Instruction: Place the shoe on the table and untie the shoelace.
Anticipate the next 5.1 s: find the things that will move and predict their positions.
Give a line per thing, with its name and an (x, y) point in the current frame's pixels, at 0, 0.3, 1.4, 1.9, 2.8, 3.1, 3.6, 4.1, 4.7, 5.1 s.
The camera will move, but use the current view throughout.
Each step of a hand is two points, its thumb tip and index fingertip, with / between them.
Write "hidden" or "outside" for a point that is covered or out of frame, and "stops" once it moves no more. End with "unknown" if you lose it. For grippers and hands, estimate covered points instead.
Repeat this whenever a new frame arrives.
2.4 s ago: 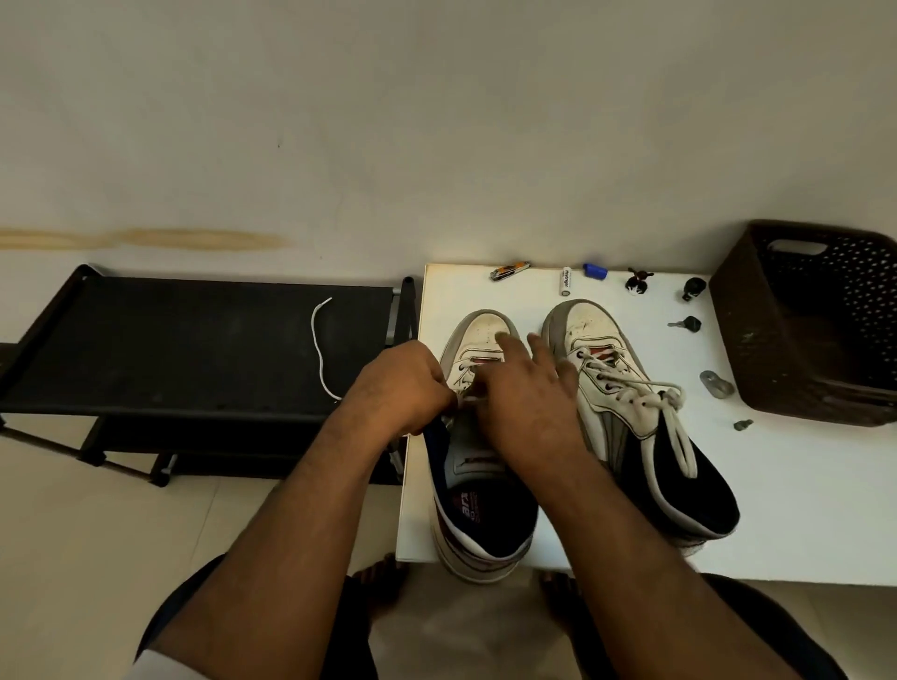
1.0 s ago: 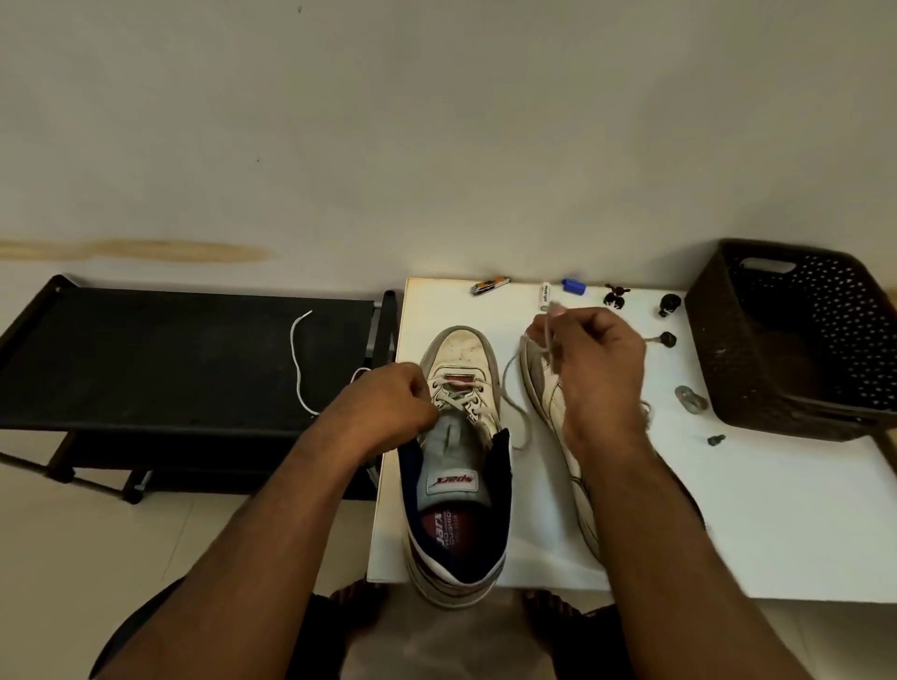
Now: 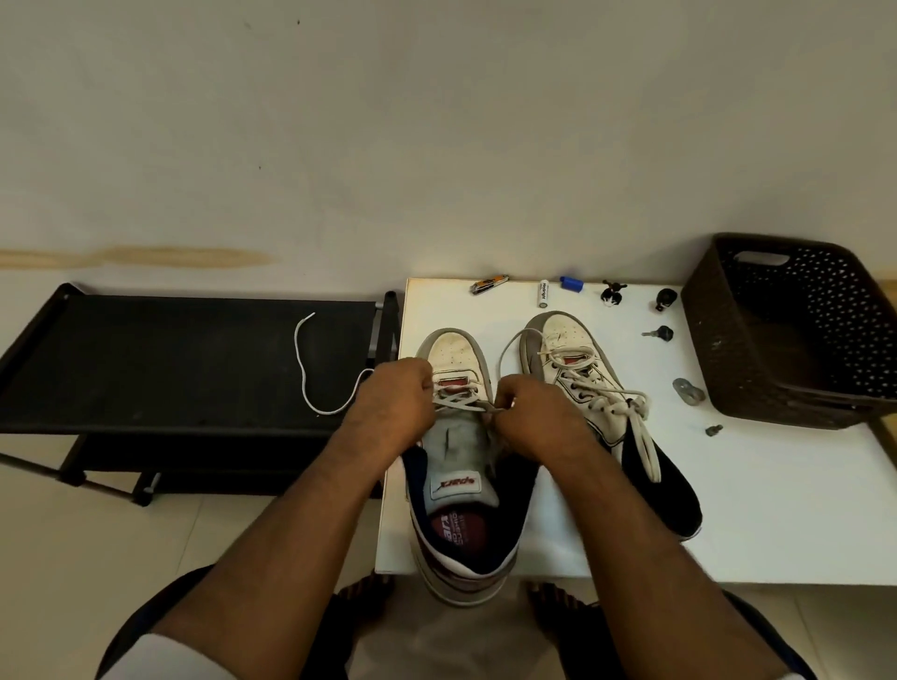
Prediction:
white shoelace: (457, 398) (454, 402) (435, 387) (464, 405) (447, 389) (401, 418) (461, 403) (459, 399) (453, 394) (467, 382)
left hand: (419, 403)/(427, 400) (421, 430)/(438, 396) (391, 332)/(390, 336) (466, 415)/(468, 396) (431, 353)/(426, 356) (307, 328)/(221, 277) (453, 416)/(448, 411) (442, 409)/(451, 405) (436, 410)/(442, 404) (434, 407)/(441, 403)
right hand: (494, 414)/(496, 413) (492, 423)/(506, 422) (495, 420)/(500, 420) (494, 421)/(499, 419) (498, 426)/(507, 426) (486, 413)/(499, 400) (472, 407)/(465, 412) (459, 416)/(461, 393) (450, 395)/(447, 366) (504, 336)/(501, 339)

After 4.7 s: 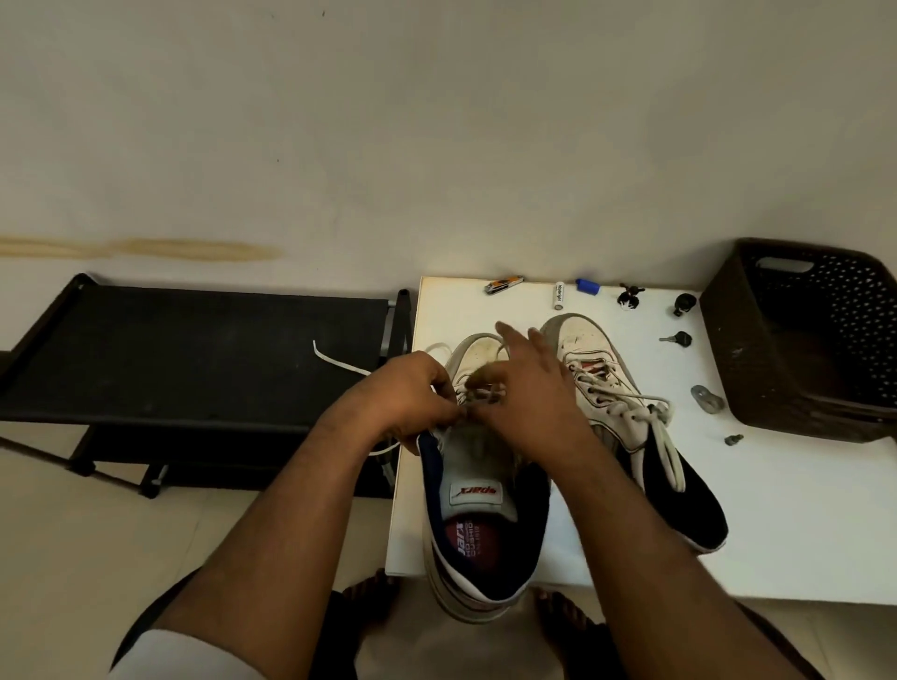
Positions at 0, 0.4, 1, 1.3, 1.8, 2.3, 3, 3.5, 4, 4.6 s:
white sneaker with navy lining: (476, 472) (476, 471) (475, 478) (475, 477) (476, 481) (475, 479) (474, 481) (463, 488) stops
white shoelace: (469, 397) (484, 385) (464, 403) (488, 401) (471, 405) (486, 400) (486, 401) (479, 400) (483, 402) (476, 393)
left hand: (452, 412)/(458, 407) (450, 410)/(457, 406) (451, 411)/(455, 406) (447, 420)/(454, 411) (445, 421)/(454, 411) (463, 421)/(449, 421) (479, 399)/(478, 401) (485, 425)/(490, 359) (488, 441)/(485, 368) (481, 435)/(480, 368)
right hand: (466, 398)/(464, 369) (523, 339)/(521, 343) (467, 392)/(464, 396) (571, 324)/(578, 345) (478, 415)/(476, 413) (525, 339)/(549, 297) (507, 403)/(488, 392) (491, 400)/(491, 401) (488, 408)/(487, 382) (472, 397)/(486, 375)

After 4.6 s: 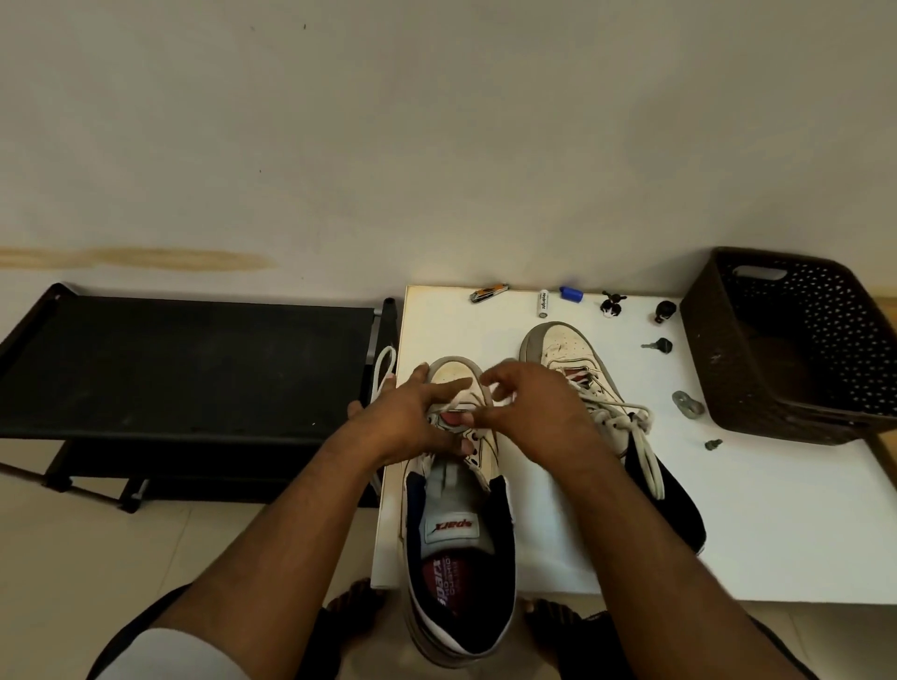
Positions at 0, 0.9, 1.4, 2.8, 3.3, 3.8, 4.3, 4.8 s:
white shoelace: (464, 409) (461, 399) (487, 386) (479, 396) (500, 371) (478, 386) (423, 371) (427, 380)
left hand: (470, 450)/(468, 383) (466, 448)/(456, 381) (466, 450)/(454, 385) (475, 450)/(459, 393) (471, 454)/(455, 396) (439, 437)/(425, 424) (394, 356)/(396, 364) (440, 406)/(418, 378)
right hand: (460, 414)/(474, 391) (465, 417)/(470, 419) (482, 362)/(501, 333) (479, 421)/(482, 420) (554, 291)/(553, 295) (460, 427)/(465, 420) (467, 458)/(455, 407) (471, 452)/(464, 409)

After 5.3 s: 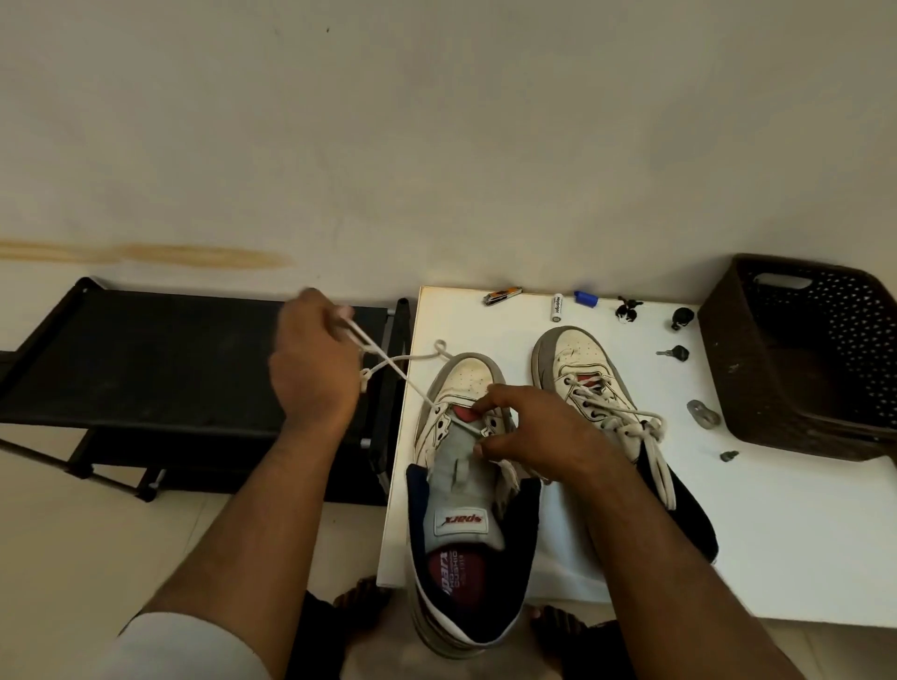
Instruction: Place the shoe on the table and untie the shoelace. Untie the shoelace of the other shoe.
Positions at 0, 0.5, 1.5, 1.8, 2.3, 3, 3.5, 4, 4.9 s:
white sneaker with navy lining: (464, 499) (462, 502) (471, 510) (474, 502) (474, 502) (474, 502) (474, 502) (490, 533) (474, 457)
white sneaker with navy lining: (624, 439) (624, 439) (624, 439) (624, 439) (624, 439) (624, 439) (624, 439) (622, 462) (580, 460)
white shoelace: (381, 358) (361, 378) (333, 377) (412, 356) (418, 346) (712, 335) (807, 487) (816, 491) (816, 491)
white shoelace: (625, 415) (625, 415) (625, 415) (625, 415) (625, 415) (625, 415) (625, 415) (625, 415) (596, 430)
left hand: (338, 305)/(335, 315) (438, 416)/(431, 418) (292, 337)/(297, 335) (407, 351)/(408, 354) (412, 349)/(408, 349) (608, 378)/(611, 377) (792, 476)/(782, 476) (577, 544)/(547, 477) (580, 412)/(591, 407)
right hand: (473, 451)/(467, 410) (474, 450)/(469, 414) (487, 453)/(477, 420) (504, 384)/(501, 380) (494, 367)/(495, 354) (811, 329)/(789, 345) (860, 461)/(853, 461) (611, 484)/(632, 410) (618, 416)/(599, 415)

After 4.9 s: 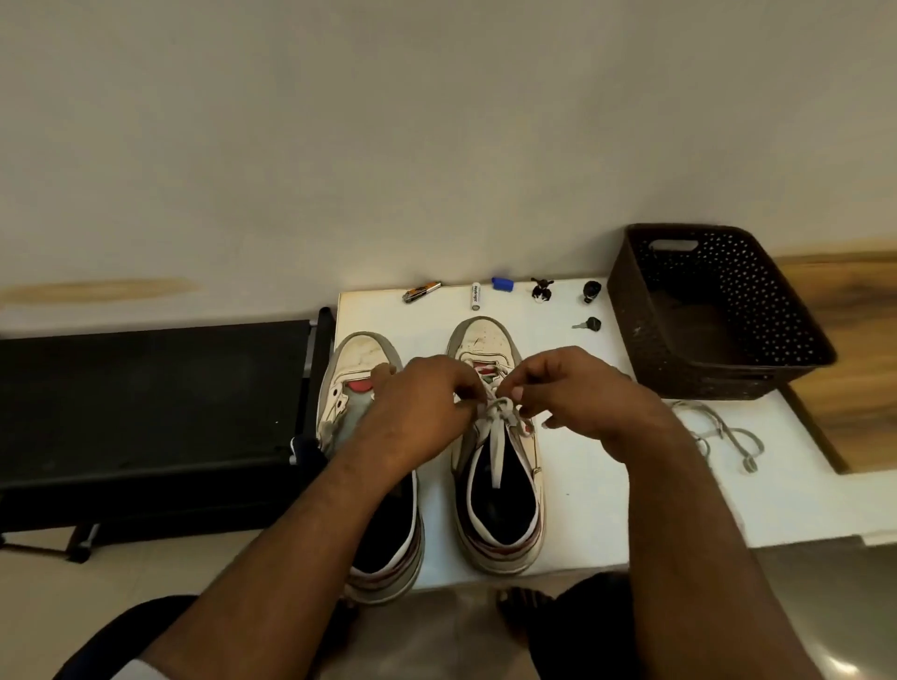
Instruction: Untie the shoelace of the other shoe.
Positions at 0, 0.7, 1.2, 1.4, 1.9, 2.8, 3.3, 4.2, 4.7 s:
white sneaker with navy lining: (495, 446) (495, 446) (495, 446) (495, 446) (492, 442) (485, 425) stops
white shoelace: (498, 412) (496, 406) (494, 411) (488, 399) (505, 388) (480, 373) stops
left hand: (481, 397)/(492, 390) (431, 373)/(443, 377) (295, 303)/(289, 265) (474, 384)/(493, 355) (503, 435)/(512, 358) (473, 406)/(499, 351) (463, 406)/(486, 340) (402, 334)/(396, 310) (449, 395)/(468, 349)
right hand: (516, 395)/(498, 397) (530, 402)/(522, 399) (584, 337)/(578, 303) (521, 401)/(494, 391) (525, 350)/(520, 344) (501, 413)/(501, 368) (500, 409)/(491, 387) (521, 349)/(541, 333) (499, 420)/(509, 385)

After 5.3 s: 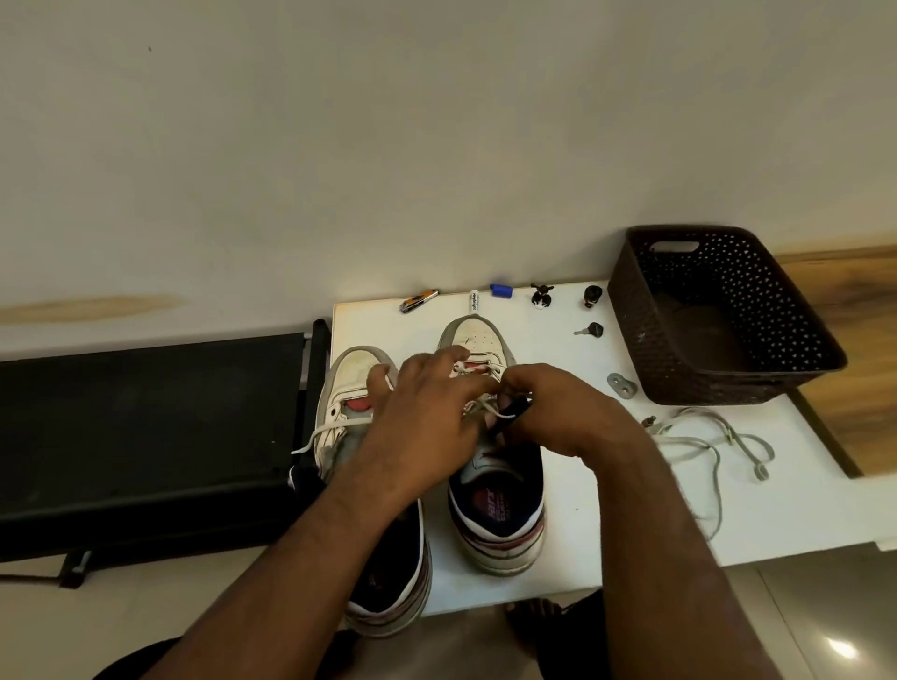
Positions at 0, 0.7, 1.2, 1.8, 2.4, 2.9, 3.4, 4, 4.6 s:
white shoelace: (486, 401) (495, 404) (475, 396) (457, 398) (469, 397) (477, 395) (523, 396) (476, 404) (461, 404)
left hand: (491, 402)/(500, 363) (504, 413)/(500, 401) (430, 355)/(436, 326) (425, 359)/(385, 295) (450, 388)/(438, 407) (449, 390)/(437, 405) (470, 398)/(463, 396) (443, 415)/(449, 383) (451, 398)/(444, 362)
right hand: (499, 434)/(500, 408) (500, 431)/(506, 409) (495, 429)/(495, 395) (483, 433)/(470, 396) (487, 387)/(480, 355) (567, 300)/(591, 269) (539, 331)/(592, 289) (507, 428)/(511, 413) (488, 432)/(488, 412)

